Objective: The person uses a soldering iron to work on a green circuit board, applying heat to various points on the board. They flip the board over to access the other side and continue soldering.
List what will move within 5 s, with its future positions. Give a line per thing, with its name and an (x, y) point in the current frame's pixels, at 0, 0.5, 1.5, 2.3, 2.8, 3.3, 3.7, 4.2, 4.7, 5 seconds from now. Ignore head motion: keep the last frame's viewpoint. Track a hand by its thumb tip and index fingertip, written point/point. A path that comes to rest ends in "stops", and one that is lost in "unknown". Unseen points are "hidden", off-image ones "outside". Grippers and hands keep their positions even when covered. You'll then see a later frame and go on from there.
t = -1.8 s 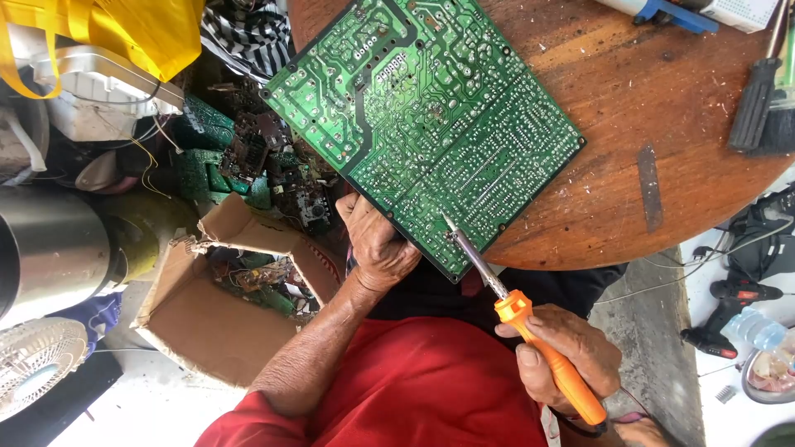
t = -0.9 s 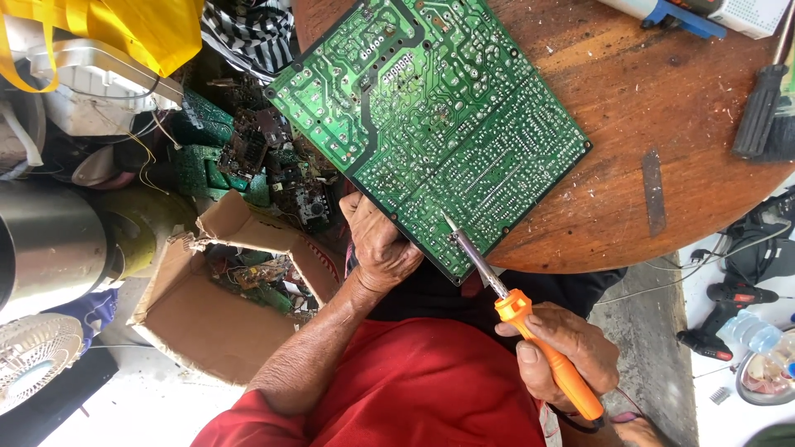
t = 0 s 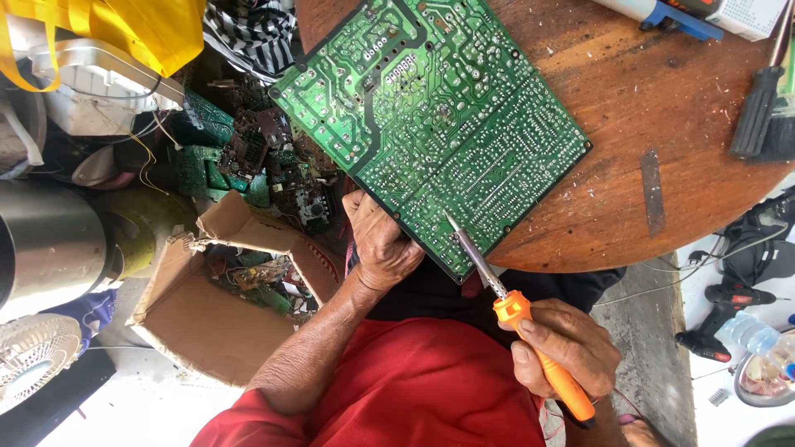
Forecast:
orange-handled soldering iron: (518, 318) (525, 314) (508, 312) (513, 311) (524, 301) (534, 299) (522, 299) (540, 298) (512, 294) (512, 293)
large green circuit board: (429, 123) (432, 120) (434, 115) (435, 113) (447, 92) (449, 89) stops
left hand: (420, 209)/(407, 236) (418, 207)/(406, 238) (426, 201)/(412, 226) (415, 196)/(408, 233) (419, 184)/(409, 214) (416, 187)/(406, 211) (413, 189)/(408, 211) (415, 180)/(409, 211) (415, 189)/(406, 209) (415, 188)/(406, 209)
right hand: (522, 342)/(526, 326) (531, 343)/(535, 320) (507, 329)/(510, 319) (508, 334)/(516, 317) (521, 329)/(527, 307) (536, 326)/(541, 310) (518, 323)/(524, 305) (530, 322)/(539, 309) (508, 318)/(515, 300) (508, 316)/(513, 298)

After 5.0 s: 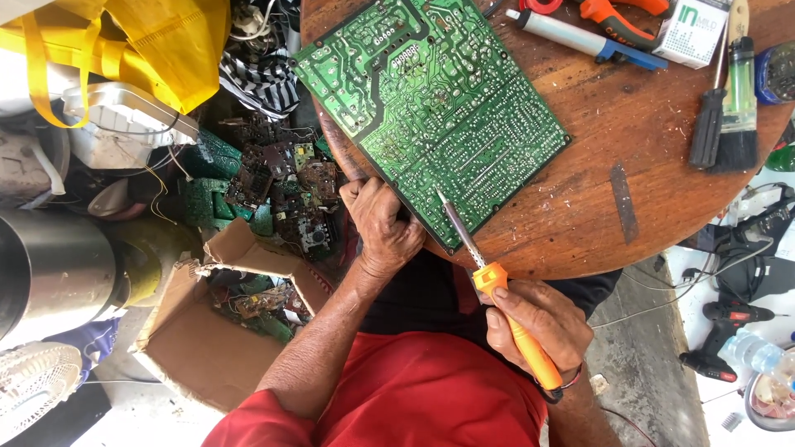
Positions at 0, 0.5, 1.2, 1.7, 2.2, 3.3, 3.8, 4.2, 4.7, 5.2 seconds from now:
orange-handled soldering iron: (496, 287) (499, 287) (503, 284) (513, 276) (513, 276) (514, 280) (532, 282) (515, 283) (520, 275) (520, 278)
right hand: (493, 308)/(496, 291) (497, 311)/(500, 292) (504, 304)/(506, 288) (513, 299)/(515, 283) (518, 296)/(519, 285) (523, 300)/(521, 283) (544, 303)/(543, 283) (521, 304)/(525, 289) (530, 293)/(526, 279) (530, 296)/(527, 280)

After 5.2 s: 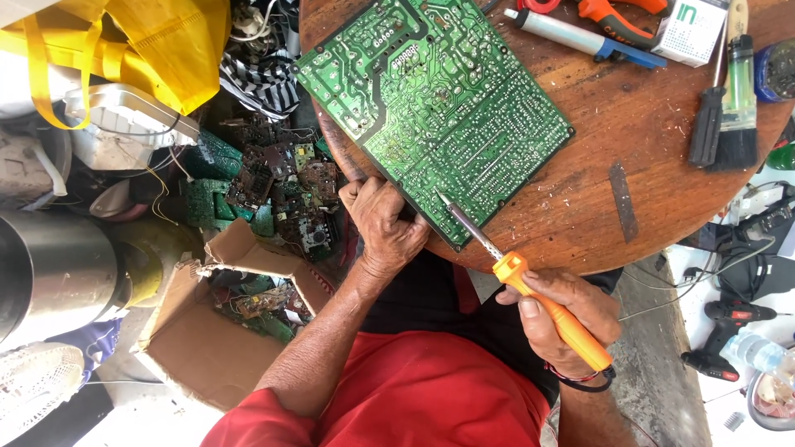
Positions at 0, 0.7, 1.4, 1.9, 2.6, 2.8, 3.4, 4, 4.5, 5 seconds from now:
orange-handled soldering iron: (518, 277) (498, 289) (546, 259) (563, 269) (670, 280) (671, 302) (652, 290) (490, 224) (604, 264) outside
large green circuit board: (434, 106) (435, 107) (448, 109) (448, 109) (448, 109) (448, 109) (448, 109) (445, 112) (450, 135) (517, 103)
small electronic component: hidden hidden (440, 248) (516, 301) hidden hidden hidden hidden hidden hidden
left hand: (415, 194)/(402, 217) (417, 206)/(403, 216) (439, 259)/(429, 252) (515, 310)/(498, 296) (537, 212)/(530, 196) (537, 10)/(526, 26) outside (367, 118)/(324, 75) (307, 116)/(274, 13) (497, 171)/(453, 110)
right hand: (528, 295)/(525, 279) (495, 315)/(500, 294) (513, 286)/(528, 274) (514, 304)/(546, 289) (616, 294)/(643, 298) (625, 321)/(647, 324) (613, 310)/(634, 308) (457, 255)/(469, 239) (553, 277)/(568, 291) (728, 198)/(766, 208)

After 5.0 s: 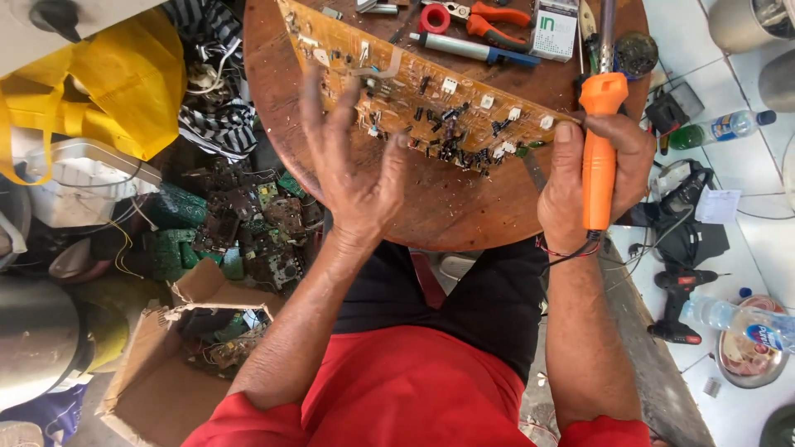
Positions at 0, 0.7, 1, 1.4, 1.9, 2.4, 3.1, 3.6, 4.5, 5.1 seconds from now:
orange-handled soldering iron: (604, 99) (608, 87) (607, 85) (598, 78) (571, 79) (564, 89) (542, 130) (489, 217) (434, 233) (465, 275)
large green circuit board: (422, 93) (425, 85) (433, 83) (420, 80) (406, 78) (396, 70) (384, 91) (359, 114) (370, 137) (371, 130)
left hand: (399, 128)/(351, 79) (458, 122)/(451, 101) (455, 106)/(451, 95) (456, 125)/(453, 111) (460, 121)/(457, 106) (458, 122)/(457, 107) (439, 145)/(440, 137) (426, 192)/(417, 186) (392, 223)/(382, 226) (379, 214)/(370, 226)
right hand: (569, 126)/(594, 127) (575, 114)/(601, 111) (575, 115)/(601, 116) (560, 111)/(591, 111) (537, 113)/(558, 113) (529, 124)/(549, 125) (497, 160)/(520, 161) (461, 226)/(456, 249) (415, 261)/(424, 254) (465, 304)/(473, 283)

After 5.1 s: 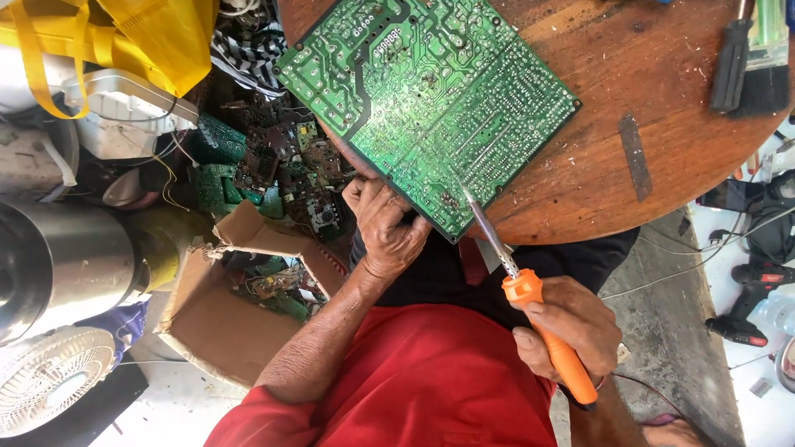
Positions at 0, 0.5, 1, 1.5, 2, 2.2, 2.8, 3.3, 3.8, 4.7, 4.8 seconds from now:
orange-handled soldering iron: (525, 294) (515, 289) (504, 286) (505, 285) (508, 282) (509, 283) (503, 284) (494, 287) (496, 286) (520, 270) (525, 266)
left hand: (429, 201)/(416, 211) (422, 198)/(418, 201) (420, 197)/(417, 204) (421, 196)/(418, 206) (418, 197)/(418, 204) stops
right hand: (520, 327)/(534, 307) (516, 316)/(529, 299) (506, 311)/(516, 293) (507, 307)/(516, 291) (516, 304)/(524, 288) (515, 305)/(525, 288) (506, 309)/(516, 292) (492, 310)/(503, 294) (496, 311)/(507, 294) (534, 288)/(537, 275) (541, 281)/(541, 267)

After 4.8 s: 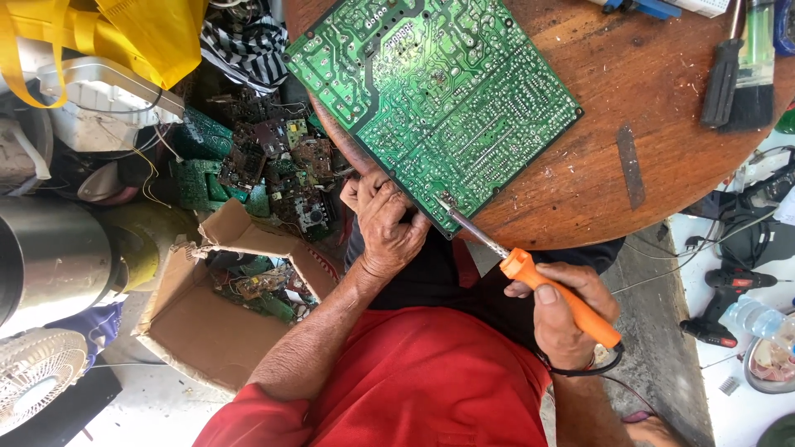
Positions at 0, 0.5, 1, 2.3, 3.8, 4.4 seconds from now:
orange-handled soldering iron: (525, 271) (533, 259) (513, 280) (525, 282) (511, 283) (506, 280)
right hand: (541, 286)/(540, 272) (557, 276)/(550, 257) (518, 304)/(529, 286) (518, 307)/(531, 294) (508, 304)/(520, 288) (504, 301)/(516, 286)

